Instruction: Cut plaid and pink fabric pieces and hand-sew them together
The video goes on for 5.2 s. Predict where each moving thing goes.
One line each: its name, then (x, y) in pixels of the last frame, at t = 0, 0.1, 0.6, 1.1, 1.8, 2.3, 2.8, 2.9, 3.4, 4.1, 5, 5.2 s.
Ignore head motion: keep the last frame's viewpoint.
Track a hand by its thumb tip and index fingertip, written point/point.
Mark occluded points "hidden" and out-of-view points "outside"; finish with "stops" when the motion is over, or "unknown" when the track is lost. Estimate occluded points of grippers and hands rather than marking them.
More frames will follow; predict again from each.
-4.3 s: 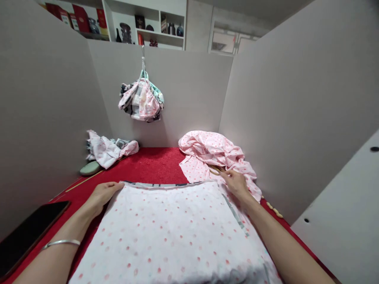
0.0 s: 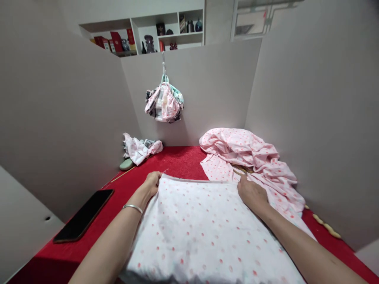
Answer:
layered pink-dotted and plaid fabric pieces: (201, 230) (201, 231) (203, 230) (211, 230) (212, 229) (213, 232) (220, 232) (221, 234) (220, 232) (218, 247) (204, 244) (201, 240)
left hand: (167, 171)/(168, 173) (172, 169)/(172, 176) (178, 178)/(174, 177) unknown
right hand: (242, 183)/(243, 179) (242, 182)/(243, 179) (242, 182)/(244, 177) (242, 182)/(244, 178) (242, 182)/(244, 178) (242, 183)/(244, 178) (242, 183)/(243, 182) (243, 183)/(243, 182) (241, 183)/(242, 183) (232, 180)/(231, 184) (210, 203)/(211, 203) (219, 199)/(226, 204)

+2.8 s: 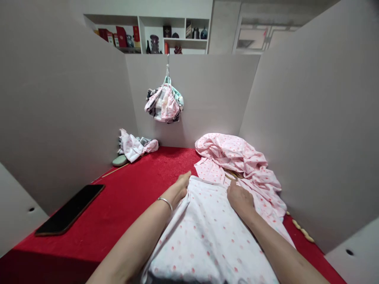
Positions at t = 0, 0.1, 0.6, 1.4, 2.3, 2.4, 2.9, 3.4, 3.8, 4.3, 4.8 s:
layered pink-dotted and plaid fabric pieces: (207, 233) (208, 234) (207, 233) (205, 245) (192, 241) (190, 237) (186, 230) (184, 237) (181, 247) (182, 249) (184, 247)
left hand: (195, 171)/(197, 174) (203, 174)/(202, 180) (202, 174)/(202, 177) (209, 202)/(204, 189) (190, 204)/(190, 185) (187, 202)/(189, 189) (182, 206)/(185, 197) (182, 214)/(190, 211) (180, 222)/(188, 223) (179, 224)/(186, 223) (192, 222)/(194, 199)
right hand: (233, 187)/(233, 186) (233, 187)/(233, 186) (232, 187)/(232, 187) (223, 183)/(222, 187) (201, 203)/(202, 203) (210, 199)/(216, 205) unknown

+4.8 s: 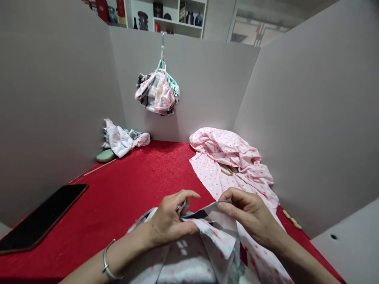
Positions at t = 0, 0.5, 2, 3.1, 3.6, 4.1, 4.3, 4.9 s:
layered pink-dotted and plaid fabric pieces: (192, 252) (187, 251) (196, 238) (192, 238) stops
left hand: (197, 223)/(199, 198) (195, 214)/(192, 215) (190, 188)/(188, 195) (194, 191)/(188, 199) (195, 194)/(190, 202) stops
right hand: (219, 204)/(222, 210) (227, 235)/(216, 219) (239, 207)/(235, 212) (220, 203)/(221, 194) (220, 200)/(217, 188) (224, 196)/(224, 187) (225, 198)/(217, 197) (220, 198)/(217, 201)

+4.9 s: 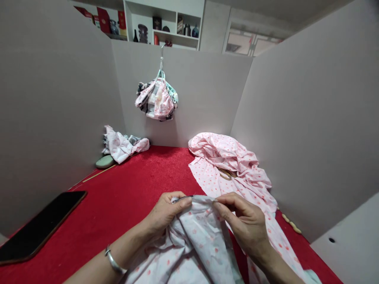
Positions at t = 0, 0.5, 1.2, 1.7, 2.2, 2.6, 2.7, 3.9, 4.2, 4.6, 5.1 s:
layered pink-dotted and plaid fabric pieces: (191, 245) (189, 246) (190, 247) (196, 256) (195, 260) (176, 246) (173, 246) (174, 239) (173, 244) (165, 263) (166, 247)
sewing needle with thread: hidden hidden hidden hidden hidden hidden hidden (235, 190) (224, 189) (202, 187) (191, 194)
left hand: (193, 198)/(188, 208) (194, 198)/(189, 208) (194, 202)/(193, 201) (200, 201)/(184, 200) (209, 190)/(203, 192) (193, 167)/(186, 171) (189, 162)/(182, 166) (193, 179)/(186, 183) (197, 187)/(194, 189) (188, 200)/(185, 200) (192, 200)/(187, 192)
right hand: (218, 203)/(215, 206) (215, 203)/(214, 207) (219, 194)/(221, 200) (221, 198)/(223, 202) (203, 180)/(206, 181) (215, 269)/(208, 251) (220, 270)/(217, 264) (234, 195)/(240, 199) unknown

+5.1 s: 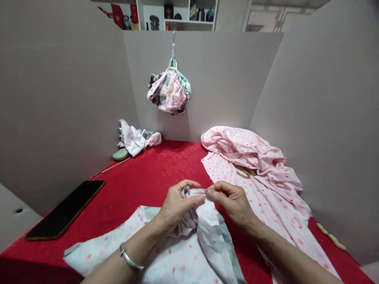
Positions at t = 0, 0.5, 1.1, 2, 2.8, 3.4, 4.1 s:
layered pink-dotted and plaid fabric pieces: (178, 245) (182, 248) (183, 246) (183, 246) (183, 249) (185, 251) (184, 252)
sewing needle with thread: (205, 191) (210, 201) (207, 198) (209, 198) (209, 207) (206, 202) (211, 205)
left hand: (206, 197)/(200, 188) (194, 204)/(188, 203) (204, 201)/(203, 206) (201, 194)/(198, 200) (206, 200)/(203, 203) (203, 200)/(197, 207) (206, 201)/(204, 205)
right hand: (208, 192)/(208, 195) (215, 202)/(210, 202) (209, 198)/(210, 204) (215, 199)/(214, 205) (212, 209)/(204, 192) (210, 206)/(205, 211) (214, 207)/(209, 207)

